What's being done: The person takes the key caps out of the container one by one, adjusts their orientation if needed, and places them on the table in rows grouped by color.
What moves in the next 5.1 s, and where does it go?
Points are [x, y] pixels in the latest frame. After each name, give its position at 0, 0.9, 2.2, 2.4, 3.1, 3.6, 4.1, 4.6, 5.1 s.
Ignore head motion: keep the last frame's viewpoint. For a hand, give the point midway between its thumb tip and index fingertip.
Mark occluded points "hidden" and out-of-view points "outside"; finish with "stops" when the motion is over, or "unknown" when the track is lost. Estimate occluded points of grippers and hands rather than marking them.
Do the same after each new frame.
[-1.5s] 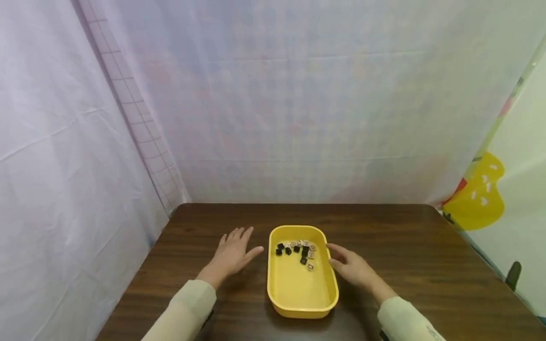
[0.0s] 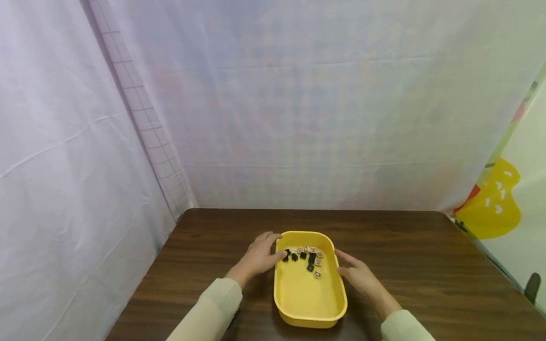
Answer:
black key cap: [294, 257] [294, 257] hidden hidden [298, 247] [283, 234] [256, 242] [255, 258] [255, 260]
left hand: [291, 242] [301, 249] [304, 253] [304, 253] [308, 246] [293, 232] [267, 241] [264, 256] [264, 258]

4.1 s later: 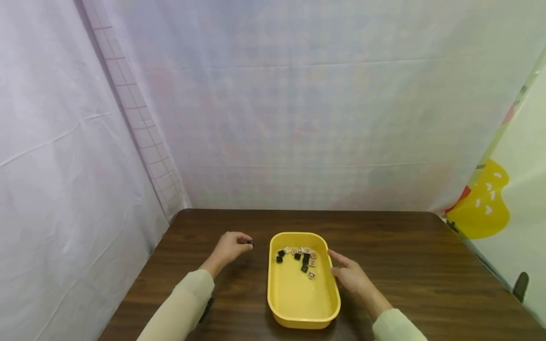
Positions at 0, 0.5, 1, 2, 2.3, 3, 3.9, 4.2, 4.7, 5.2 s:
black key cap: [251, 243] [250, 259] [250, 261] hidden hidden hidden hidden hidden hidden hidden
black key cap: [279, 260] [279, 260] [279, 260] [279, 260] [279, 260] [279, 260] hidden hidden [284, 251] [284, 239]
left hand: [261, 242] [258, 257] [258, 259] [277, 240] [285, 243] [291, 249] [286, 258] [287, 259] [294, 251] [295, 236]

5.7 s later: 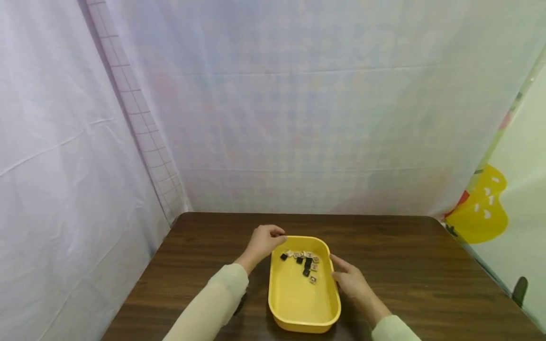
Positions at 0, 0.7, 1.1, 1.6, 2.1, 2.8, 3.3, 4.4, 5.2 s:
black key cap: [282, 234] [249, 243] [241, 253] [241, 263] [245, 264] stops
left hand: [294, 233] [259, 241] [251, 251] [250, 262] [254, 262] [255, 249] [285, 238] [315, 263] [314, 272]

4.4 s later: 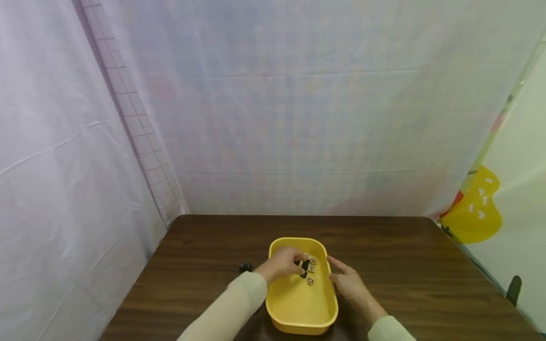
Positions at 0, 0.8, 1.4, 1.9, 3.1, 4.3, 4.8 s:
black key cap: [304, 275] [306, 274] [305, 268] [295, 252] [233, 256] [236, 266] [237, 267]
left hand: [312, 264] [312, 273] [312, 265] [302, 250] [241, 254] [245, 264] [244, 260]

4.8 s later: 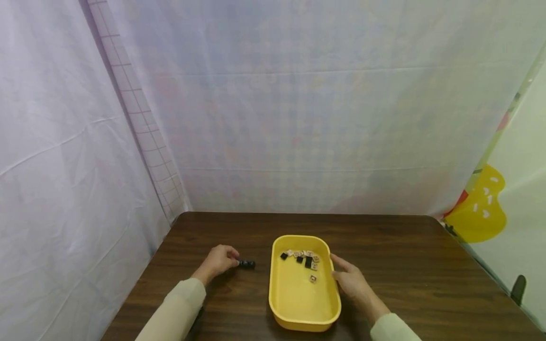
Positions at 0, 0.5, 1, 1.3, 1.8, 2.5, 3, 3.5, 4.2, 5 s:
black key cap: [299, 260] [299, 260] [299, 260] [299, 260] [299, 260] [302, 261] [304, 262] [304, 263] [304, 259] [299, 248]
left hand: [247, 258] [264, 234] [299, 230] [313, 237] [315, 245] [312, 254] [312, 260] [308, 264] [311, 259] [310, 248]

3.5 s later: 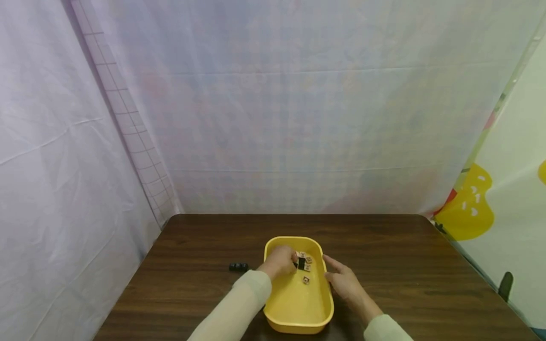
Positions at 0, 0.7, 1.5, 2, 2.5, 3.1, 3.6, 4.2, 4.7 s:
black key cap: [296, 264] [297, 260] [291, 249] [279, 246] [254, 241] [228, 248] [222, 259] [225, 265] [226, 265]
left hand: [300, 265] [304, 260] [302, 249] [289, 242] [266, 238] [238, 246] [231, 258] [235, 263] [236, 263]

